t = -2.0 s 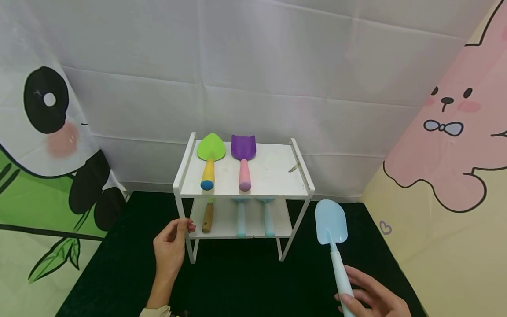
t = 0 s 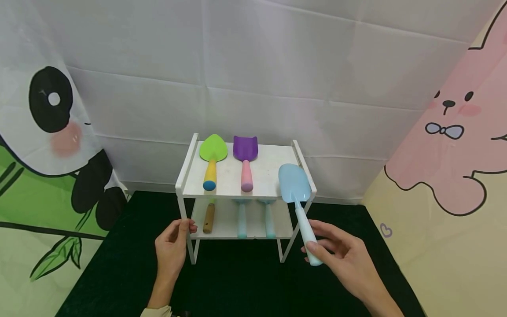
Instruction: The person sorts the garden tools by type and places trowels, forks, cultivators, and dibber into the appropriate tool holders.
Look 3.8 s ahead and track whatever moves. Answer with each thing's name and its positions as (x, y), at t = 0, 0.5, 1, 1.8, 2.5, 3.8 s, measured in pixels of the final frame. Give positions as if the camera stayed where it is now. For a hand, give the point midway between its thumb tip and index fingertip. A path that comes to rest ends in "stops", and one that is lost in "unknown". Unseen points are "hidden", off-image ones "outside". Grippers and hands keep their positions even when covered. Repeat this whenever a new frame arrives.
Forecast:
light blue trowel: (299, 206) (293, 194) (289, 181) (286, 181) (281, 168) (281, 162)
right hand: (302, 233) (295, 215) (290, 200) (287, 193) (279, 181) (275, 172)

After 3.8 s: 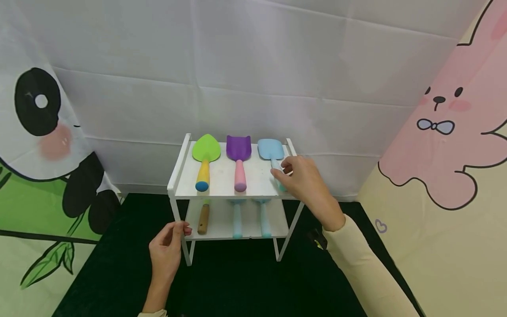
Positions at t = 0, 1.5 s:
right hand: (269, 171) (284, 188)

